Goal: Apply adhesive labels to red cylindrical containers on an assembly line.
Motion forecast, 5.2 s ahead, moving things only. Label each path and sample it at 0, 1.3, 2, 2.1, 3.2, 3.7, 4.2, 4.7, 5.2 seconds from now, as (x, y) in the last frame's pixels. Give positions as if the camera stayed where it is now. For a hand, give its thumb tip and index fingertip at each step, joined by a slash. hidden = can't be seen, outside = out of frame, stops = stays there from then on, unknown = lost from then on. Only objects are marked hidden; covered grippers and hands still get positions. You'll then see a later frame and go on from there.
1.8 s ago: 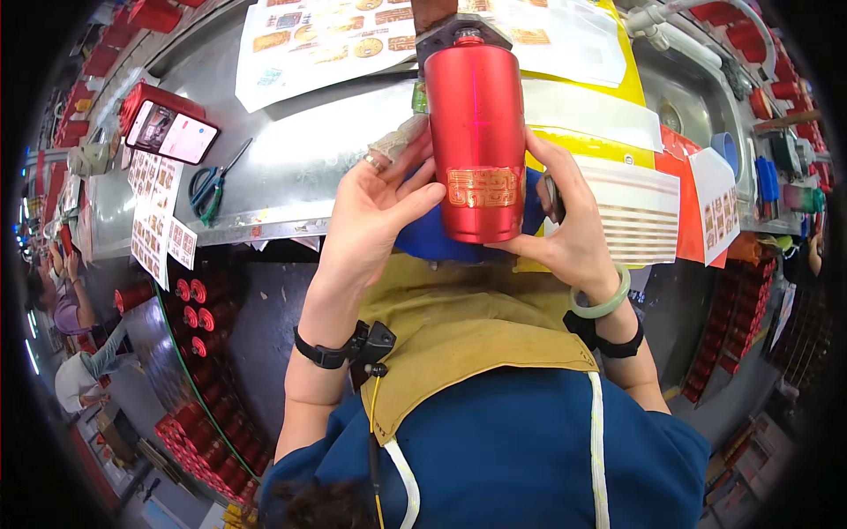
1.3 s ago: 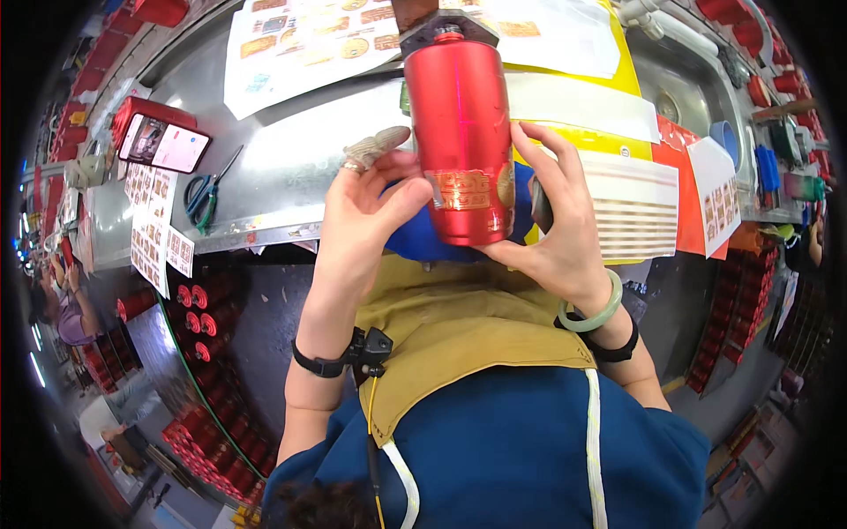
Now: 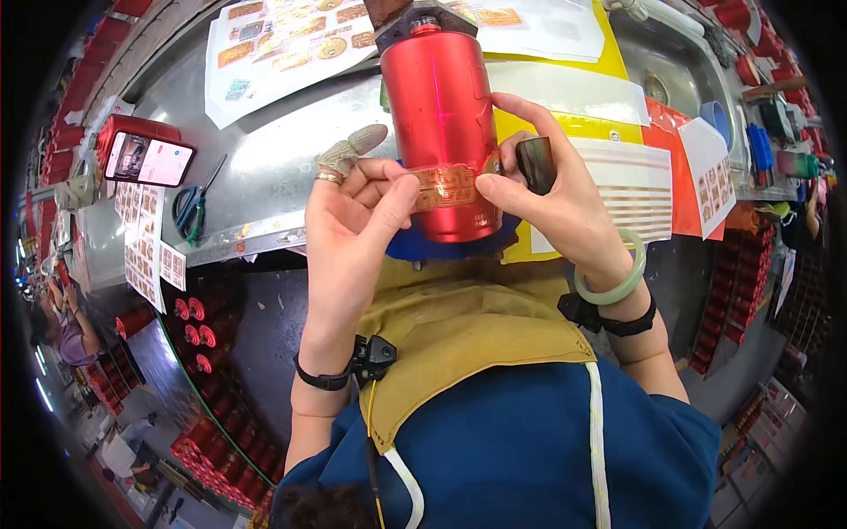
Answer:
dark green scraper card: (535, 164) (534, 158) (535, 159) (534, 158) (541, 161) (541, 167) (518, 184) (457, 181) (549, 59)
left hand: (404, 185)/(384, 130) (412, 185)/(377, 137) (407, 182)/(378, 134) (407, 182)/(379, 134) (426, 194)/(372, 135) (481, 209)/(402, 114) (483, 235)/(400, 123) (474, 211)/(385, 132) (454, 218)/(388, 132)
right hand: (481, 184)/(494, 107) (479, 174)/(493, 109) (478, 175)/(492, 106) (477, 177)/(491, 106) (487, 168)/(496, 108) (503, 162)/(496, 123) (527, 169)/(527, 133) (481, 171)/(448, 141) (565, 59)/(549, 10)

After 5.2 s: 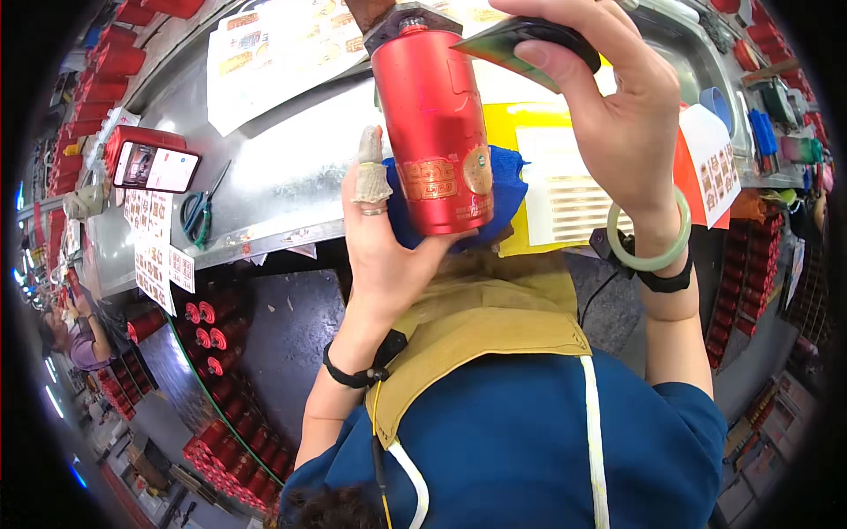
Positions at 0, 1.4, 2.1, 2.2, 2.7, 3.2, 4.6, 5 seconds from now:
dark green scraper card: (523, 48) (538, 170) (534, 171) (532, 172) (515, 174) (518, 172) (516, 167) (540, 181)
left hand: (450, 214)/(378, 132) (484, 204)/(406, 125) (435, 208)/(386, 141) (441, 214)/(383, 141) (417, 187)/(383, 118) (417, 188)/(387, 122) (426, 200)/(385, 127) (425, 217)/(442, 191)
right hand: (540, 46)/outside (501, 170)/(493, 128) (492, 173)/(493, 127) (486, 180)/(490, 128) (466, 196)/(479, 131) (470, 191)/(477, 132) (480, 168)/(479, 131) (501, 185)/(497, 144)

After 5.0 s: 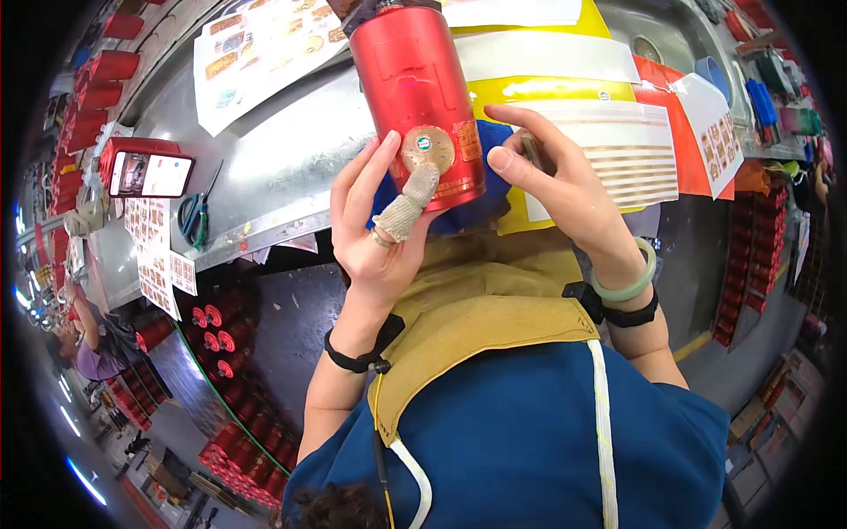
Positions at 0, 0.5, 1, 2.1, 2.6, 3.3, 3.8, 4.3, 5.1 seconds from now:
dark green scraper card: (533, 152) (541, 172) (524, 172) (516, 189) (510, 181) (514, 179) (513, 177) (530, 170) (471, 94)
left hand: (420, 197)/(433, 167) (457, 194)/(380, 99) (423, 171)/(406, 117) (434, 166)/(392, 100) (431, 163)/(396, 98) (442, 161)/(390, 90) (443, 151)/(375, 82) (464, 200)/(469, 173) (432, 190)/(372, 132)
right hand: (492, 157)/(487, 118) (489, 182)/(498, 129) (472, 189)/(481, 141) (501, 186)/(509, 162) (476, 179)/(499, 154) (485, 177)/(500, 158) (474, 179)/(499, 155) (530, 135)/(527, 136) (499, 125)/(474, 106)

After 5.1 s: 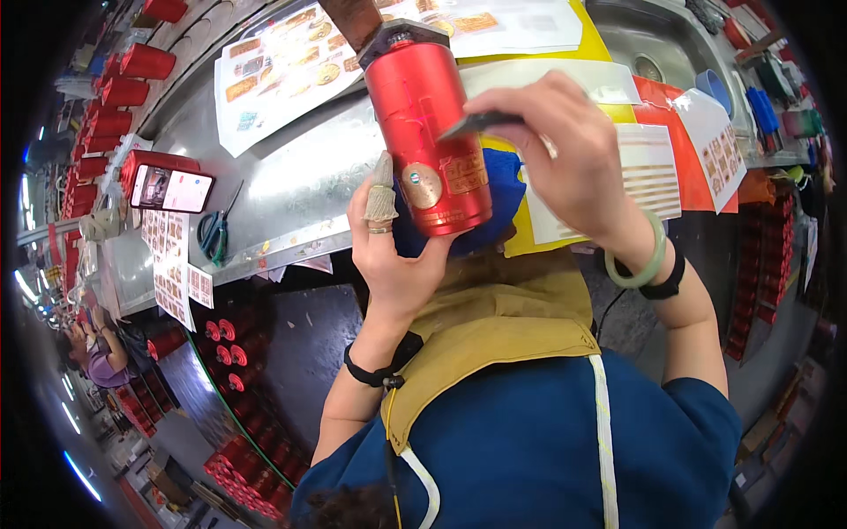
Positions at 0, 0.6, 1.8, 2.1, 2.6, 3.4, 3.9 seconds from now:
dark green scraper card: (479, 124) (455, 180) (480, 116) (468, 87) (435, 182) (450, 132) (449, 254)
left hand: (443, 214)/(388, 159) (457, 218)/(391, 154) (469, 221)/(447, 157) (464, 209)/(386, 137) (464, 214)/(383, 140) (460, 214)/(394, 143) (453, 216)/(405, 165)
right hand: (505, 152)/(481, 136) (492, 178)/(464, 172) (515, 140)/(499, 130) (498, 87)/(483, 76) (467, 194)/(451, 196) (491, 128)/(472, 122) (488, 229)/(469, 227)

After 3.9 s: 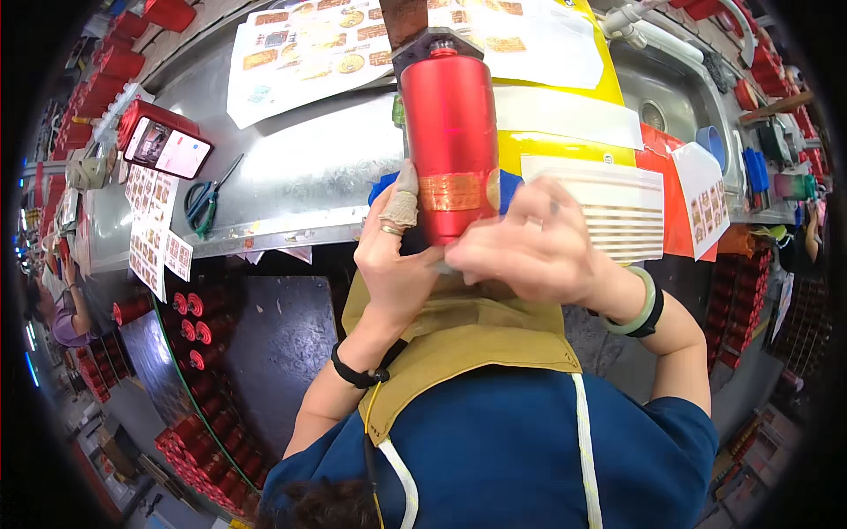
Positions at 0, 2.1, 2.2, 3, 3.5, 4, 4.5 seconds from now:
dark green scraper card: (450, 266) (536, 218) (540, 216) (554, 203) (452, 191) (472, 114) (453, 189)
left hand: (450, 229)/(413, 172) (431, 224)/(414, 198) (436, 226)/(413, 197) (457, 223)/(461, 196) (476, 228)/(424, 158) (457, 230)/(395, 151) (448, 228)/(405, 150)
right hand: (489, 247)/(473, 243) (533, 200)/(536, 187) (545, 198)/(547, 186) (568, 182)/(566, 162) (504, 211)/(484, 201) (487, 166)/(477, 164) (495, 181)/(477, 173)

